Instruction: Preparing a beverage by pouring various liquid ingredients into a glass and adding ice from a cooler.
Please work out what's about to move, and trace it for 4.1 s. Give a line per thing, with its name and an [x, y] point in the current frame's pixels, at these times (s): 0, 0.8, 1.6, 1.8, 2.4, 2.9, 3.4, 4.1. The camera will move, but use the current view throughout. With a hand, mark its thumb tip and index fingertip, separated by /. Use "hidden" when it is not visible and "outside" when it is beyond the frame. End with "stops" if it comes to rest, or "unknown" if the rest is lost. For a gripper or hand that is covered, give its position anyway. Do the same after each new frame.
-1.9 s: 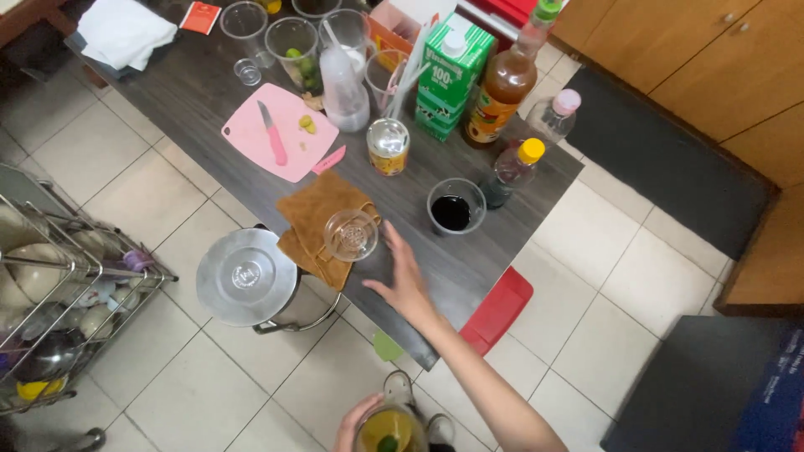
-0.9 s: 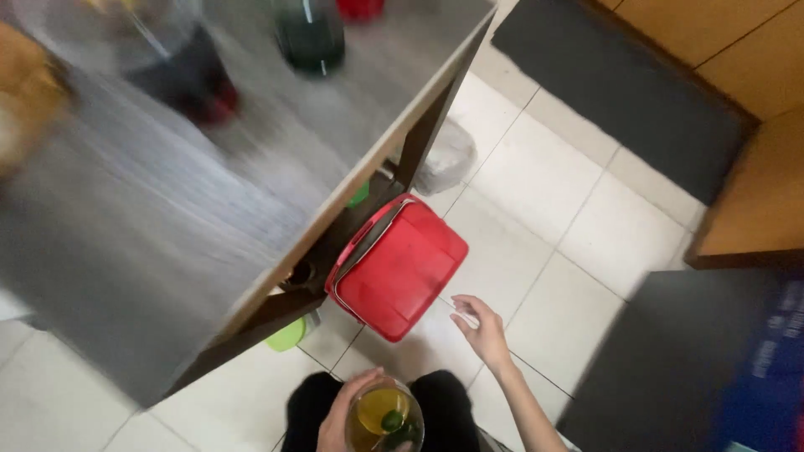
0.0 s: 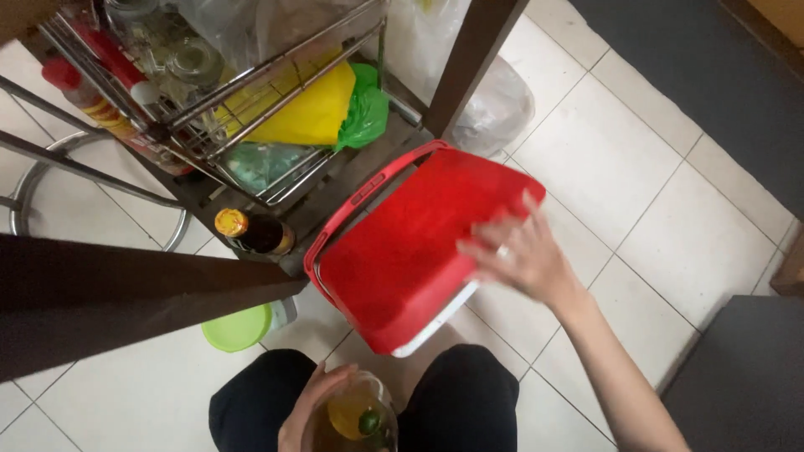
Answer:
glass of yellow drink with lime: [353, 413] [370, 353] [344, 407] [342, 405] [351, 415] [349, 418] [328, 409] [325, 417]
red cooler lid: [421, 247] [390, 182] [382, 184] stops
clear plastic ice container: hidden [411, 271] [414, 263] [411, 261] [404, 267] [396, 265] [403, 267] [422, 261]
left hand: [379, 422]/[352, 368] [398, 396]/[365, 309] [331, 447]/[341, 368] [336, 435]/[341, 369] [346, 375]/[307, 341] [342, 377]/[307, 345] [319, 433]/[327, 375] [321, 427]/[310, 370]
right hand: [463, 275]/[461, 244] [486, 220]/[484, 225] [478, 251]/[454, 224] [477, 247]/[454, 222] [459, 245]/[453, 242] [446, 243]/[448, 223] [465, 233]/[466, 210] [483, 235]/[476, 223]

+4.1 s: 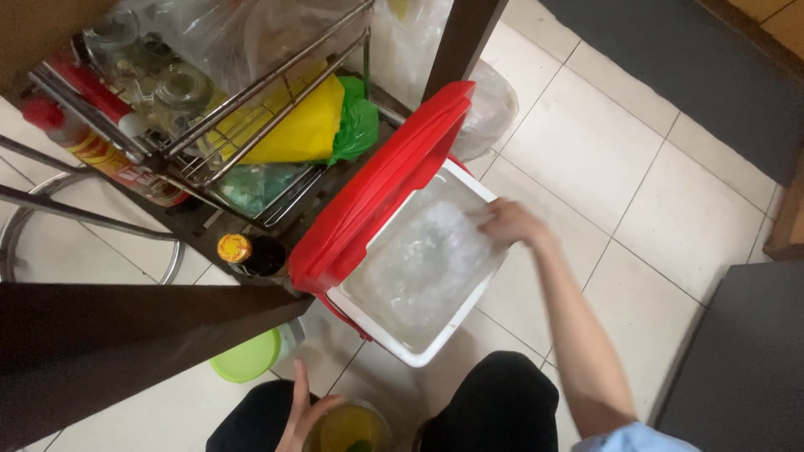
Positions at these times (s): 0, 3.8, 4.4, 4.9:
glass of yellow drink with lime: [348, 429] hidden [427, 379] [424, 386]
clear plastic ice container: [430, 257] [501, 82] stops
round metal scoop: hidden [463, 214] [431, 253] [441, 243]
right hand: [484, 228]/[475, 217] [495, 241]/[483, 230] [449, 247]/[456, 224] [452, 245]/[440, 230]

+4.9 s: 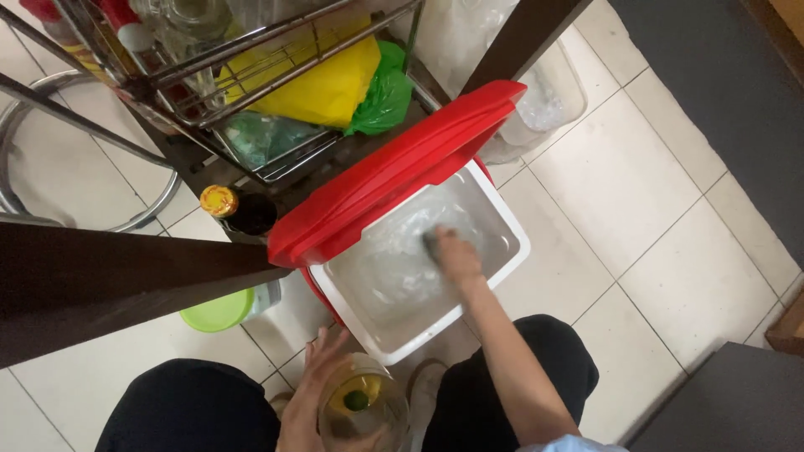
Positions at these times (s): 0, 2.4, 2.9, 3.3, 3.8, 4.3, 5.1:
glass of yellow drink with lime: [362, 404] [345, 404] [347, 400] [342, 405] [342, 402] [343, 392] [412, 275]
round metal scoop: [433, 245] [391, 236] [403, 253] [390, 245] [389, 264] [401, 250] [484, 263]
left hand: [391, 426]/[355, 357] [367, 432]/[338, 353] [289, 399]/[317, 353] [291, 378]/[329, 363] [338, 392]/[341, 360] [383, 421]/[331, 346] [417, 303]/[390, 249]
right hand: [444, 251]/[436, 232] [416, 255]/[405, 227] [424, 257]/[411, 242] [411, 258]/[409, 233] [400, 278]/[397, 251] [408, 232]/[408, 230] [503, 229]/[495, 232]

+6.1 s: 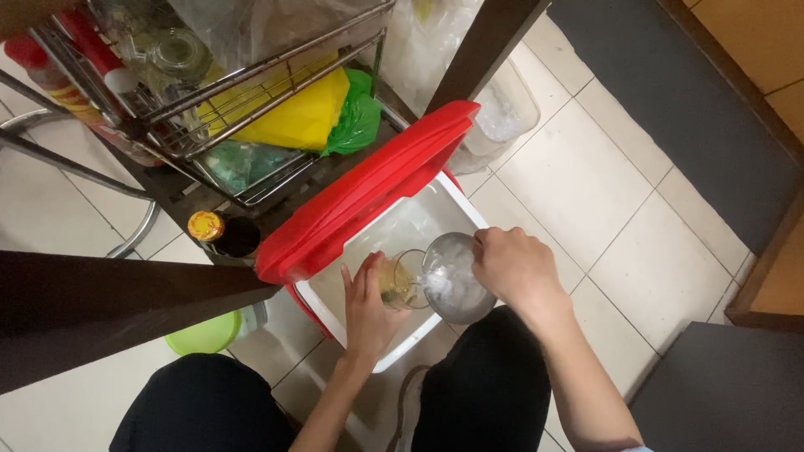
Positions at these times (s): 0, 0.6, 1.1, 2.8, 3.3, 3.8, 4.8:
glass of yellow drink with lime: [404, 280] [399, 286] [330, 364] [329, 383] [319, 385] [309, 387] [286, 432]
clear plastic ice container: [500, 113] [500, 113] [500, 113] [500, 113] [494, 128] [566, 209] [396, 282]
round metal scoop: [459, 277] [450, 280] [407, 258] [376, 263] stops
left hand: [418, 302]/[384, 256] [416, 305]/[380, 261] [356, 376]/[307, 325] [271, 368]/[246, 341] unknown
right hand: [485, 256]/[491, 253] [471, 262]/[471, 246] [417, 262]/[421, 241] [522, 159]/[505, 168] [502, 168]/[502, 170] [602, 278]/[585, 270] [454, 266]/[439, 258]

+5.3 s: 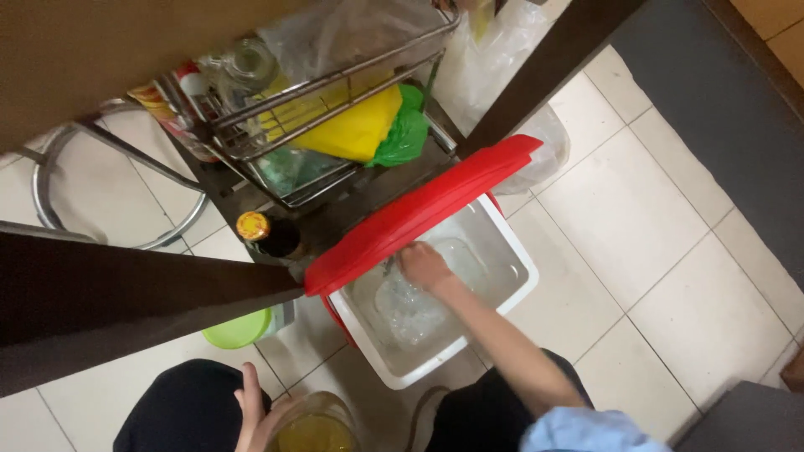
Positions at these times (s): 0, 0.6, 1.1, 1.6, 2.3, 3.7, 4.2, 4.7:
glass of yellow drink with lime: [313, 427] [326, 423] [315, 423] [324, 420] [314, 429] [347, 413] [352, 412] [357, 411]
clear plastic ice container: [427, 293] [427, 293] [427, 293] [427, 293] [427, 293] [582, 242] [546, 127] [553, 132]
round metal scoop: [393, 265] [402, 260] [410, 256] [414, 256] [406, 256] [408, 270] stops
left hand: [286, 409]/[246, 371] [290, 413]/[282, 379] [292, 416]/[266, 383] [310, 419]/[315, 405] [304, 437]/[308, 410] [311, 406]/[331, 390] unknown
right hand: [397, 266]/[399, 261] [401, 263]/[406, 258] [372, 274]/[373, 267] [375, 273]/[375, 269] [372, 267]/[377, 260] [641, 260]/[622, 245] [560, 159]/[565, 165] [483, 252]/[477, 248]

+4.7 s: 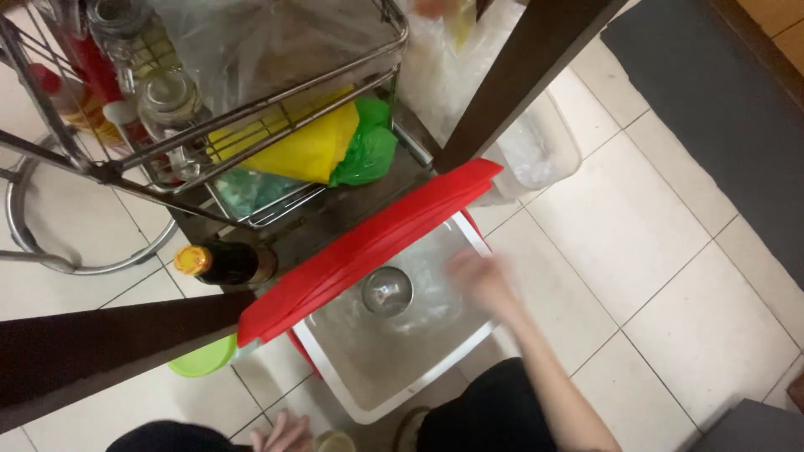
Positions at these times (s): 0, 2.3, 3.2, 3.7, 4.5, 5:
glass of yellow drink with lime: [333, 443] [315, 439] outside [279, 449] outside hidden
red cooler lid: [368, 252] [368, 252] [368, 252] [360, 299] [353, 349] [353, 349]
clear plastic ice container: [534, 148] [582, 210] [402, 308] [383, 354] hidden hidden
round metal scoop: [387, 291] [579, 203] [374, 325] [374, 325] hidden hidden
left hand: [261, 429]/[305, 416] [239, 425]/[289, 417] outside/[251, 434] [207, 428]/[231, 419] outside unknown
right hand: [461, 277]/[454, 273] [625, 283]/[622, 245] [440, 281]/[440, 264] [446, 257]/[458, 223] outside unknown

